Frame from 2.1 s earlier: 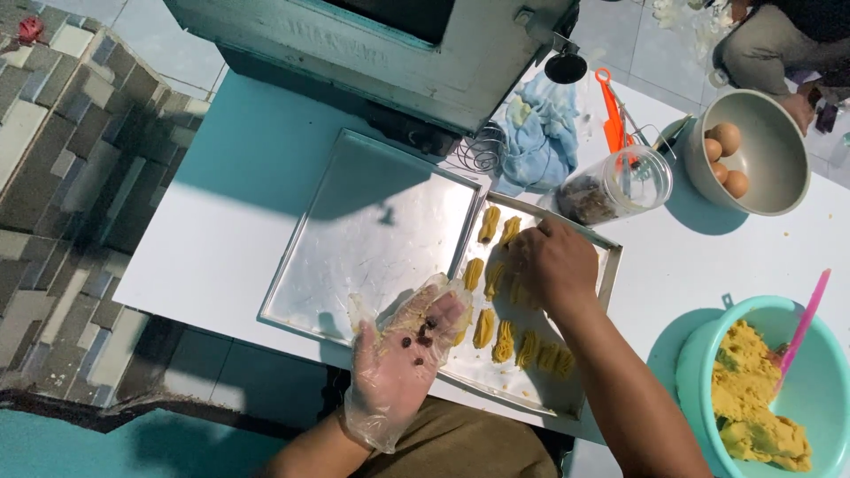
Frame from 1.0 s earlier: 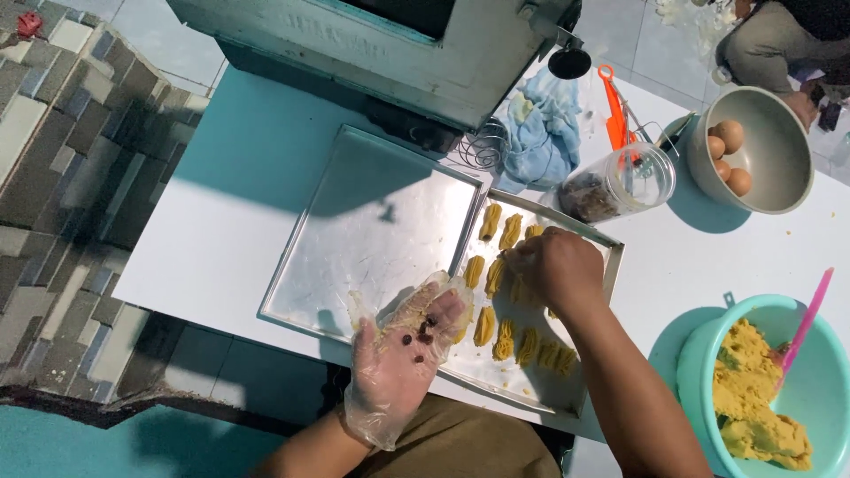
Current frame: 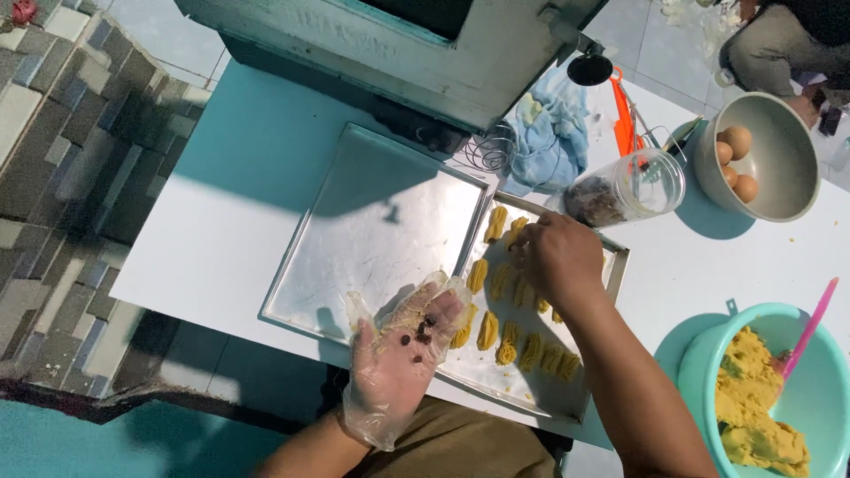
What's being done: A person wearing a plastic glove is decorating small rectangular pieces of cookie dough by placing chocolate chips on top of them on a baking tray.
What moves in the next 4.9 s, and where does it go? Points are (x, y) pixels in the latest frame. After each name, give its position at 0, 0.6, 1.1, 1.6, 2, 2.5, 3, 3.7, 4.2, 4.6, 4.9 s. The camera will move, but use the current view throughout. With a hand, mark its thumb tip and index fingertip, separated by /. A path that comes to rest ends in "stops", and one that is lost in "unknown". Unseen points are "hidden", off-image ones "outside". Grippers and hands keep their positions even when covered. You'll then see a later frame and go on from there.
handful of chocolate chips: (420, 337) (421, 335) (422, 336) (423, 339) (481, 354) (531, 367) (532, 375) (496, 422) (422, 398) (423, 363) (421, 354)
chocolate chip: hidden hidden hidden hidden hidden hidden hidden (604, 425) (641, 390) (637, 379) (636, 377)
left hand: (363, 319)/(436, 286) (364, 316)/(436, 285) (367, 318)/(439, 286) (366, 321)/(441, 286) (424, 322)/(506, 297) (475, 333)/(550, 315) (477, 342)/(551, 322) (427, 392)/(518, 357) (343, 394)/(434, 332) (357, 352)/(432, 306) (360, 330)/(434, 298)
right hand: (525, 247)/(524, 243) (520, 250)/(520, 240) (526, 249)/(522, 241) (571, 298)/(564, 280) (543, 366)/(542, 345) (528, 378)/(540, 366) (528, 380)/(538, 377) (596, 412)/(590, 402) (634, 386)/(626, 380) (629, 374)/(622, 366) (630, 374)/(623, 366)

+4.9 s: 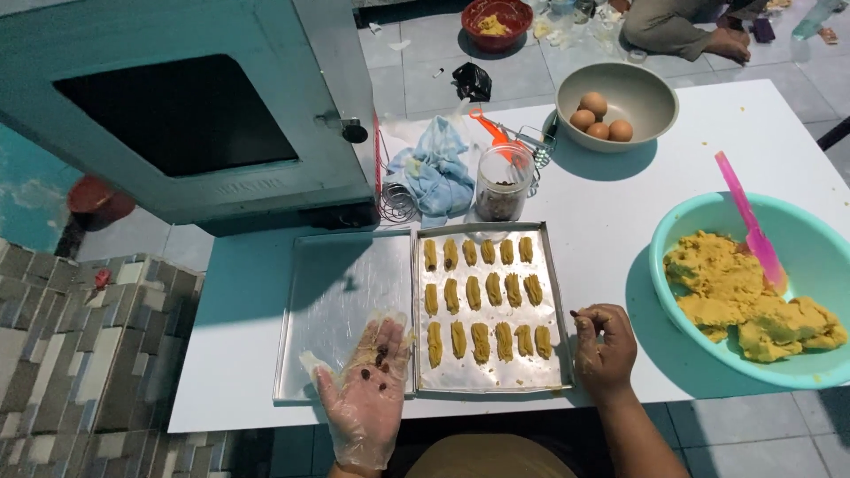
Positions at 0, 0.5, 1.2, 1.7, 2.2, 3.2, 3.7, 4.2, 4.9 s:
handful of chocolate chips: (379, 369) (378, 369) (375, 370) (375, 371) (374, 370) (431, 342) (441, 360) (443, 365) (447, 367)
chocolate chip: (574, 313) (574, 314) hidden hidden hidden (467, 261) stops
left hand: (316, 364)/(376, 323) (320, 363)/(376, 324) (318, 367)/(373, 324) (318, 369)/(372, 326) (316, 368)/(371, 325) (369, 330)/(433, 291) (382, 346)/(448, 307) (387, 347)/(458, 316) (390, 343)/(457, 315)
right hand: (585, 317)/(581, 315) (579, 320)/(581, 318) (471, 235)/(474, 254) (468, 239)/(472, 247) (482, 258)/(472, 243) (473, 357)/(475, 343) (468, 354)/(462, 329) (463, 356)/(466, 348) (478, 339)/(465, 324)

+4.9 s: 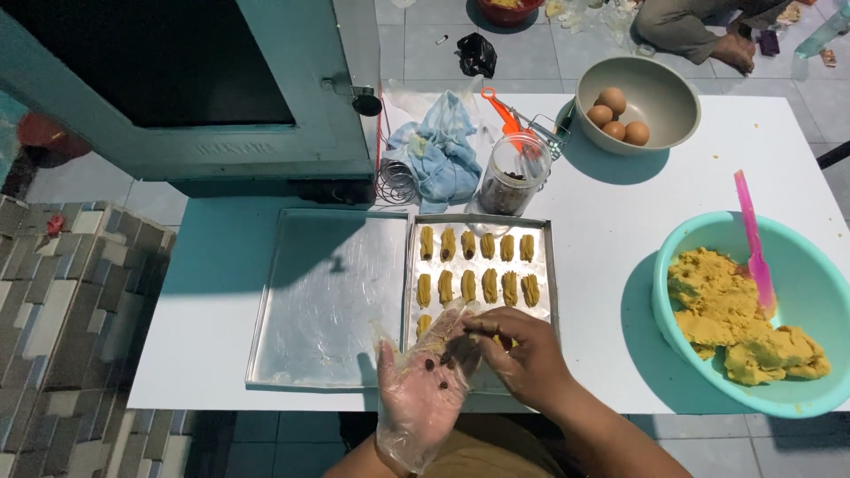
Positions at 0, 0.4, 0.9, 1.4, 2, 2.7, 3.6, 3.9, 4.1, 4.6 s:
handful of chocolate chips: (441, 366) (442, 368) (440, 365) (386, 360) (368, 361) (369, 365) (382, 370) (399, 373) (430, 375) (411, 367)
chocolate chip: hidden hidden (486, 302) (496, 231) hidden hidden (481, 251) stops
left hand: (384, 337)/(455, 312) (384, 337)/(456, 316) (381, 338)/(453, 317) (315, 350)/(390, 310) (301, 354)/(372, 314) (302, 359)/(371, 318) (315, 362)/(385, 320) (338, 358)/(405, 325) (372, 348)/(438, 328) (355, 344)/(419, 321)
right hand: (476, 341)/(464, 324) (475, 351)/(472, 331) (490, 331)/(483, 312) (512, 259)/(505, 242) (505, 261)/(486, 238) (503, 254)/(489, 233) (503, 308)/(499, 302) (493, 320)/(493, 313) (453, 357)/(459, 345) (471, 380)/(466, 368)

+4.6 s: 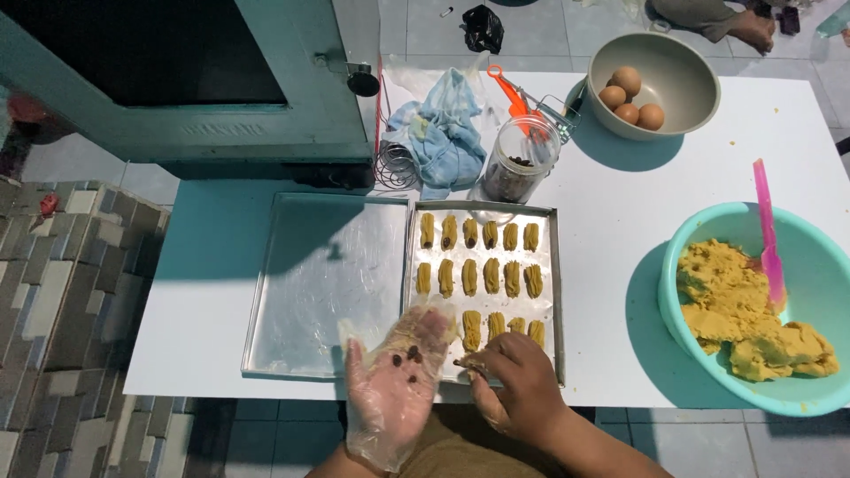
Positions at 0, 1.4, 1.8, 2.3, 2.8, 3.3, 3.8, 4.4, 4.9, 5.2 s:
handful of chocolate chips: (409, 360) (423, 351) (418, 340) (389, 334) (385, 338) (379, 343) stops
chocolate chip: (457, 362) (478, 332) (474, 343) (476, 351) hidden hidden hidden hidden (509, 264) (509, 264)
left hand: (351, 337)/(418, 312) (358, 326)/(438, 293) (350, 318)/(428, 281) (319, 324)/(392, 276) (317, 327)/(388, 279) (310, 335)/(380, 285) (303, 340)/(374, 288) stops
right hand: (471, 374)/(466, 361) (492, 350)/(490, 334) (520, 329)/(509, 312) (485, 339)/(487, 339) (485, 341)/(487, 337) (510, 308)/(511, 302) (526, 270)/(522, 260) (522, 270)/(520, 259) (530, 267)/(532, 260) (519, 265)/(526, 262)

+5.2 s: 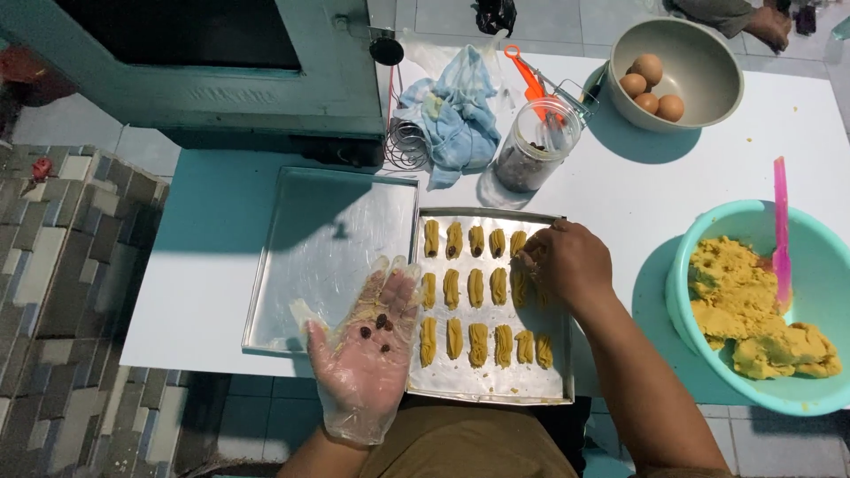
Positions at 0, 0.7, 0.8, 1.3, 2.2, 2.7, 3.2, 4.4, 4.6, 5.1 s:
handful of chocolate chips: (380, 329) (433, 332) (436, 331) (436, 333) (434, 338) (386, 335) (379, 336) (411, 341) (420, 344) (416, 346)
chocolate chip: hidden hidden hidden (452, 330) (512, 293) (541, 259) (539, 255) (529, 254) stops
left hand: (311, 318)/(382, 273) (365, 306)/(450, 274) (369, 306)/(452, 274) (373, 306)/(458, 276) (370, 307)/(454, 278) (315, 318)/(396, 275) (310, 322)/(387, 280) (344, 319)/(428, 280) (355, 316)/(441, 282) (355, 320)/(435, 283)
right hand: (525, 254)/(532, 252) (455, 336)/(462, 324) (453, 334)/(463, 324) (460, 335)/(468, 325) (521, 295)/(521, 294) (551, 258)/(553, 260) (545, 257)/(549, 257) (476, 330)/(477, 316) (448, 342)/(450, 328) (435, 343)/(441, 330)

